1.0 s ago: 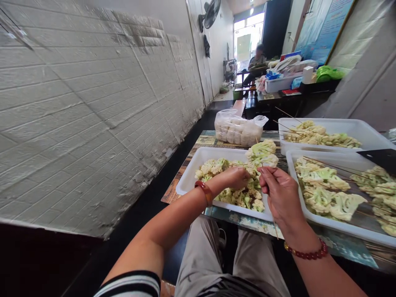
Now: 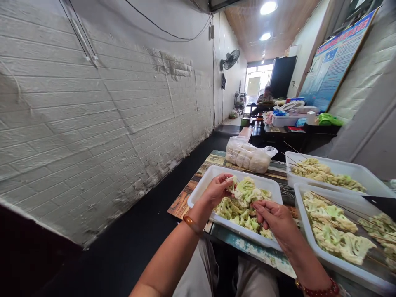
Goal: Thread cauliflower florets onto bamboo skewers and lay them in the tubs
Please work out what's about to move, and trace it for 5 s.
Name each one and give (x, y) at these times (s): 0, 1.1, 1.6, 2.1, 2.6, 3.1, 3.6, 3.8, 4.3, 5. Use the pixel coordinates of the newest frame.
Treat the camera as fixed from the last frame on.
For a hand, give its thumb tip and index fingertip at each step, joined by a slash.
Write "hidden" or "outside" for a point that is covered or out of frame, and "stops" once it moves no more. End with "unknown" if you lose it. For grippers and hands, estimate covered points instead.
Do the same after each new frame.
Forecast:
bamboo skewer loaded with cauliflower: (250, 192) (247, 195) (247, 196) (244, 192) stops
left hand: (235, 181)/(234, 179) (230, 180)/(229, 183) (233, 183)/(230, 188) (229, 178)/(233, 180) (229, 179)/(229, 184) (233, 180)/(232, 187) (235, 182)/(234, 187) (234, 181)/(234, 184) (233, 183)/(232, 184) (229, 178)/(231, 181)
right hand: (254, 204)/(252, 210) (249, 207)/(248, 210) (250, 207)/(250, 213) (251, 206)/(251, 211) (247, 208)/(247, 214) (249, 206)/(250, 215) (251, 205)/(252, 216) (248, 206)/(248, 213) (248, 213)/(247, 217) (253, 212)/(251, 214)

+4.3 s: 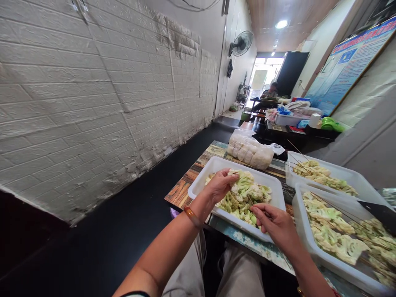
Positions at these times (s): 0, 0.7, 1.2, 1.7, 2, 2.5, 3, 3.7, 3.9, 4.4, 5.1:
bamboo skewer loaded with cauliflower: (249, 187) (249, 186) (251, 187) (253, 185) (263, 179) (394, 199) outside outside outside outside (357, 195)
left hand: (242, 178)/(239, 178) (238, 172)/(239, 175) (240, 173)/(240, 179) (243, 173)/(241, 178) (230, 162)/(237, 166) (234, 163)/(241, 166) (237, 162)/(241, 165) (320, 191)/(312, 184) (328, 194)/(330, 193) (321, 184)/(322, 183) (322, 183)/(323, 182)
right hand: (254, 209)/(251, 212) (258, 209)/(254, 209) (258, 209)/(255, 213) (259, 208)/(256, 214) (268, 202)/(262, 203) (387, 227)/(369, 224) outside outside outside (392, 204)/(377, 203) (353, 200)/(345, 201)

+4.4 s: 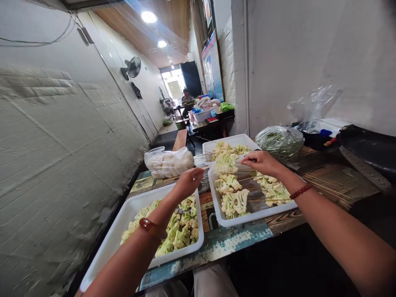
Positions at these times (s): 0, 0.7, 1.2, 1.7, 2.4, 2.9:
bamboo skewer loaded with cauliflower: (226, 164) (221, 173) (228, 173) stops
dark cleaver: (266, 161) (266, 161) (266, 161) (269, 163) (301, 143) hidden
left hand: (205, 177)/(208, 174) (209, 174)/(212, 171) (234, 186)/(228, 169) (236, 185)/(228, 166) (260, 193)/(249, 175) (226, 184)/(223, 165)
right hand: (243, 162)/(241, 165) (236, 169)/(235, 172) (241, 164)/(238, 161) (293, 184)/(290, 174) (333, 174)/(333, 164) unknown

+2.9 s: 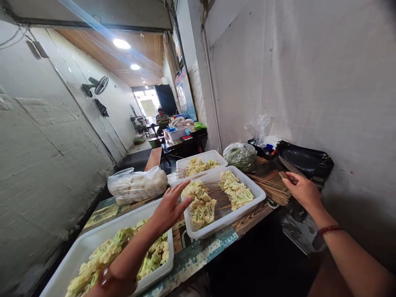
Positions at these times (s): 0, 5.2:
left hand: (191, 197)/(190, 182) (62, 291)/(78, 274)

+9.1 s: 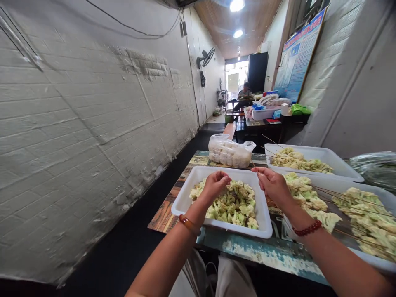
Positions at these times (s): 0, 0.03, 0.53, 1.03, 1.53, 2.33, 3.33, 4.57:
bare bamboo skewer: (255, 170) (256, 169) (255, 196) (253, 201) (247, 205) (242, 210) (239, 212) hidden
pale cauliflower floret with green stem: hidden hidden hidden (247, 210) (217, 189) (221, 191) (219, 191) (216, 197)
left hand: (231, 177)/(230, 179) (230, 177)/(229, 179) (249, 213)/(253, 214) (245, 225)/(247, 223) (222, 192)/(221, 190) (221, 190)/(221, 186) (220, 189)/(220, 185) (218, 194)/(221, 196)
right hand: (258, 174)/(253, 171) (257, 174)/(253, 171) (248, 185)/(244, 182) (248, 197)/(245, 192) (244, 207)/(240, 196) (238, 211)/(233, 198) (234, 216)/(229, 198) unknown

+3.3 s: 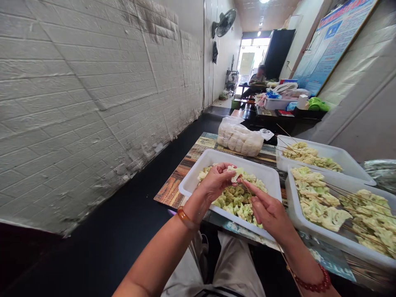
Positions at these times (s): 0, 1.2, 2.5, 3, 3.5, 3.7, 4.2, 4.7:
pale cauliflower floret with green stem: (235, 174) (233, 180) (237, 178) (233, 179) (238, 183) (238, 183) (233, 174) (233, 175)
left hand: (239, 172)/(236, 169) (238, 176)/(237, 179) (237, 172)/(240, 173) (240, 176)/(237, 179) (245, 183)/(243, 184) (243, 181)/(240, 183) (237, 172)/(232, 176) (238, 172)/(233, 175)

